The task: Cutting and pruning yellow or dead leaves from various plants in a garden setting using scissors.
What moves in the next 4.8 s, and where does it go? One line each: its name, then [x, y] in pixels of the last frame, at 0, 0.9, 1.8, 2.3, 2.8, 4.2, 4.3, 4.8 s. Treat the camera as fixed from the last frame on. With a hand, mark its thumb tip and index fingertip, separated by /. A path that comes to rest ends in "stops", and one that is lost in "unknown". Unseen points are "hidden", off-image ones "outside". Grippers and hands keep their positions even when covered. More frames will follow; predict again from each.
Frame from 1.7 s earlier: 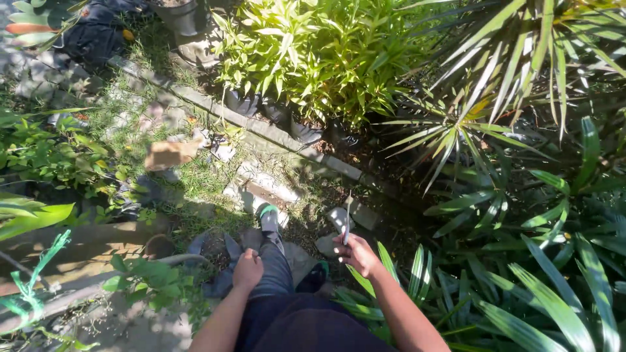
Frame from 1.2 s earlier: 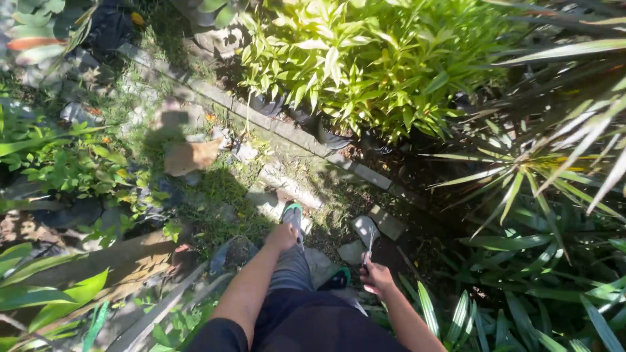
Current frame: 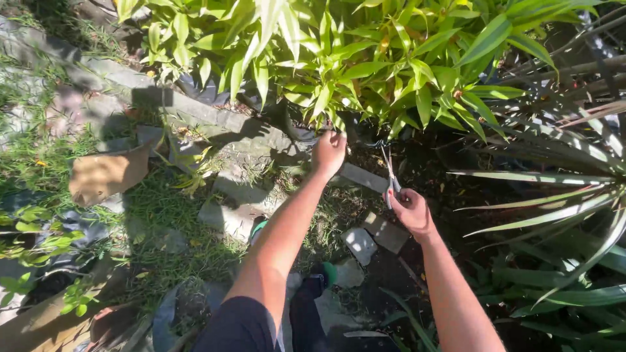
grey-handled scissors: [392, 179] [399, 157] [378, 158] [375, 160] [356, 160] [295, 135] [295, 137] [335, 152]
leafy plant stem with yellow and brown leaves: hidden hidden hidden hidden [235, 26] [257, 188] [258, 185] [285, 190]
left hand: [344, 136]/[340, 143] [357, 66]/[353, 77] [291, 89]/[289, 84] [327, 82]/[328, 83] [273, 68]/[271, 58] [232, 131]/[250, 135] [262, 128]/[267, 135] [296, 164]/[292, 161]
right hand: [386, 196]/[388, 202] [396, 176]/[399, 183] [374, 177]/[374, 182] [371, 179]/[370, 185] [354, 180]/[351, 183] [284, 160]/[299, 149] [284, 161]/[299, 150] [323, 170]/[329, 166]

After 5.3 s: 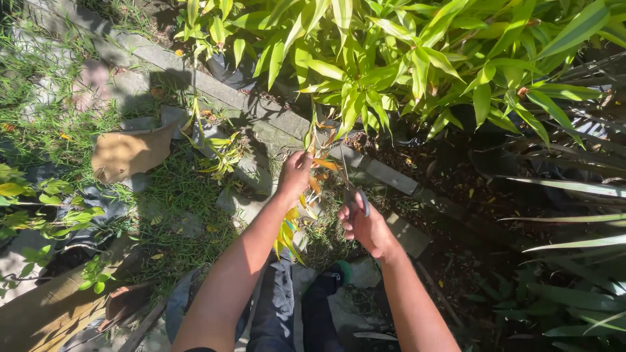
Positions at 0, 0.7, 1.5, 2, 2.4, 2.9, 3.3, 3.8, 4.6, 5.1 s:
grey-handled scissors: [350, 188] [323, 166] [320, 165] [321, 143] [317, 140] [315, 137] [316, 147] [327, 197] [326, 204] [322, 201]
leafy plant stem with yellow and brown leaves: [305, 186] [305, 182] [301, 180] [285, 179] [279, 177] [279, 175] [281, 174] [293, 179] [301, 181] [304, 183]
left hand: [310, 154]/[312, 157] [310, 164]/[311, 162] [303, 163]/[303, 162] [292, 161]/[292, 159] [288, 161]/[288, 157] [287, 162]/[287, 157] [287, 162]/[288, 158] [300, 165]/[298, 166] [303, 165]/[304, 163] [304, 165]/[306, 162]
right hand: [359, 196]/[349, 214] [331, 154]/[320, 181] [331, 156]/[321, 181] [338, 134]/[323, 159] [329, 127]/[315, 150] [323, 127]/[311, 147] [328, 143]/[321, 162] [339, 207]/[323, 227] [330, 207]/[325, 230] [326, 209]/[322, 234]

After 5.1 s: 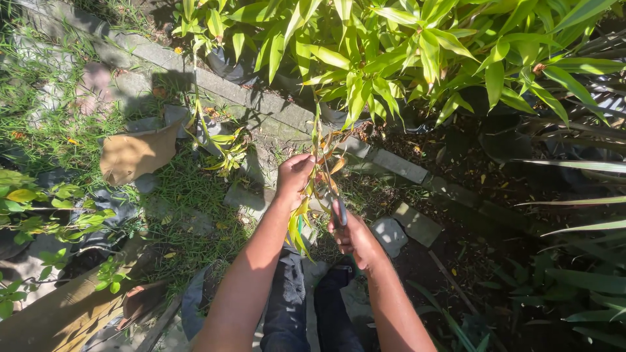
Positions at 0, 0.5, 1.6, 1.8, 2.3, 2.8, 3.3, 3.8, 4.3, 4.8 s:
grey-handled scissors: [334, 194] [327, 191] [333, 181] [335, 177] [335, 164] [343, 165] [340, 168] [335, 160] [320, 153] [316, 155]
leafy plant stem with yellow and brown leaves: [313, 176] [319, 179] [319, 182] [320, 179] [319, 178] [302, 175] [298, 173] stops
left hand: [313, 158]/[314, 155] [320, 163]/[320, 158] [319, 162]/[320, 158] [322, 163]/[322, 161] [323, 164]/[324, 164] [302, 159]/[301, 156] [297, 159]/[296, 155] [296, 160]/[295, 155] [297, 161]/[297, 157] [301, 164]/[300, 161]
right hand: [338, 202]/[335, 227] [326, 192]/[326, 216] [334, 187]/[327, 209] [341, 178]/[330, 202] [344, 154]/[331, 182] [340, 179]/[345, 196] [335, 191]/[368, 180] [331, 180]/[366, 170] [317, 170]/[339, 176] [314, 165]/[325, 175]

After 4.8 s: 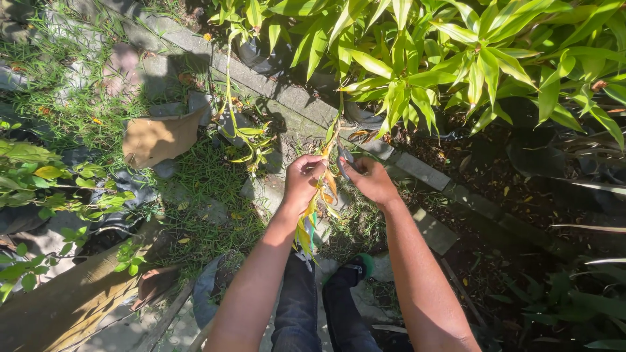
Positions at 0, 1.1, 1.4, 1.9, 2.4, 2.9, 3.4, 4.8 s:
grey-handled scissors: [343, 154] [360, 175] [353, 169] [345, 152] [357, 225] [355, 208] [347, 187] [365, 194]
leafy plant stem with yellow and brown leaves: [322, 176] [322, 172] [327, 169] [330, 169] [335, 176] [336, 178] [335, 177] [324, 179]
left hand: [326, 163]/[325, 159] [318, 155]/[318, 152] [326, 154]/[325, 154] [328, 160]/[326, 160] [333, 165]/[331, 164] [327, 163]/[325, 163] [328, 165]/[327, 166] [313, 161]/[313, 162]
right hand: [341, 165]/[351, 175] [357, 200]/[382, 191] [349, 191]/[378, 178] [341, 179]/[361, 174] [368, 241]/[353, 249] [367, 216]/[345, 237] [358, 184]/[343, 205] [396, 198]/[375, 227]

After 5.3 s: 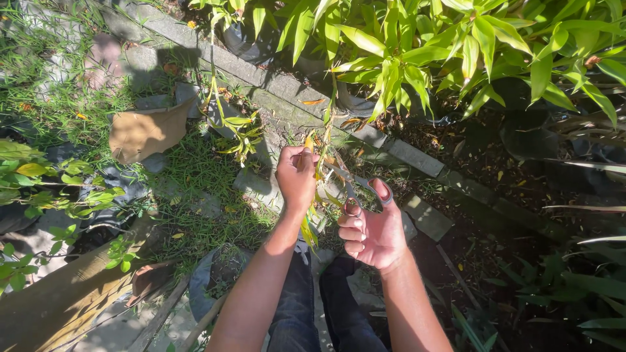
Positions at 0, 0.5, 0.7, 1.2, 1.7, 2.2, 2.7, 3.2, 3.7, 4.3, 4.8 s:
grey-handled scissors: [349, 180] [341, 168] [339, 168] [341, 166] [372, 204] [381, 203] [374, 192] [377, 177] [429, 201] [377, 196] [370, 189]
leafy plant stem with yellow and brown leaves: [319, 168] [318, 167] [318, 166] [322, 165] [334, 169] [369, 183] [372, 183] [371, 181] [381, 183] [391, 180] [393, 178]
left hand: [308, 151]/[306, 151] [308, 152]/[306, 153] [307, 151]/[305, 152] [308, 150]/[307, 150] [328, 161]/[327, 157] [347, 178]/[347, 175] [351, 182]/[348, 184] [354, 186]/[345, 182] [334, 177]/[344, 174] [351, 188]/[356, 190] [346, 189]/[353, 191]
right hand: [380, 182]/[361, 212] [362, 165]/[348, 184] [358, 166]/[348, 186] [361, 166]/[354, 184] [365, 224]/[364, 229] [369, 228]/[389, 236] [369, 202]/[377, 223] [369, 194]/[366, 212] [430, 212]/[412, 221] [409, 201]/[381, 225] [396, 188]/[379, 215]

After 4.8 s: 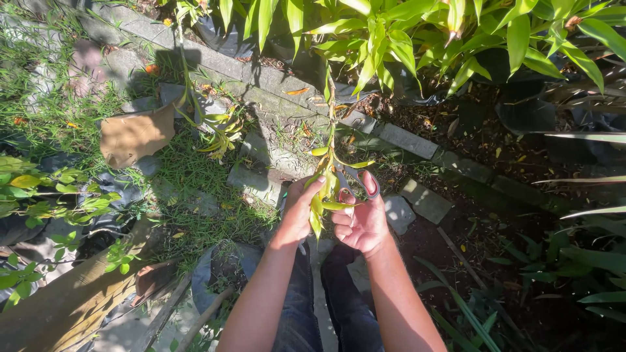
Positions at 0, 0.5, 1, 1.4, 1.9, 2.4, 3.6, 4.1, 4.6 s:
grey-handled scissors: [345, 178] [376, 195] [371, 236] [367, 254] [360, 254] [368, 259] [389, 276] [387, 273] [398, 271]
leafy plant stem with yellow and brown leaves: [329, 169] [330, 172] [350, 172] outside stops
left hand: [321, 179]/[329, 180] [321, 180]/[325, 180] [331, 180]/[348, 178] [250, 178]/[256, 179] [256, 148]/[238, 122] [238, 163]/[241, 136] [410, 69]/[425, 37] [398, 54]/[395, 35] [384, 140]/[380, 112]
right hand: [371, 175]/[356, 204] [385, 197]/[360, 215] [380, 235]/[364, 250] [371, 255]/[363, 272] [365, 260]/[357, 275] [372, 263]/[363, 276] [390, 275]/[378, 291] [387, 273]/[375, 289] [400, 273]/[384, 287]

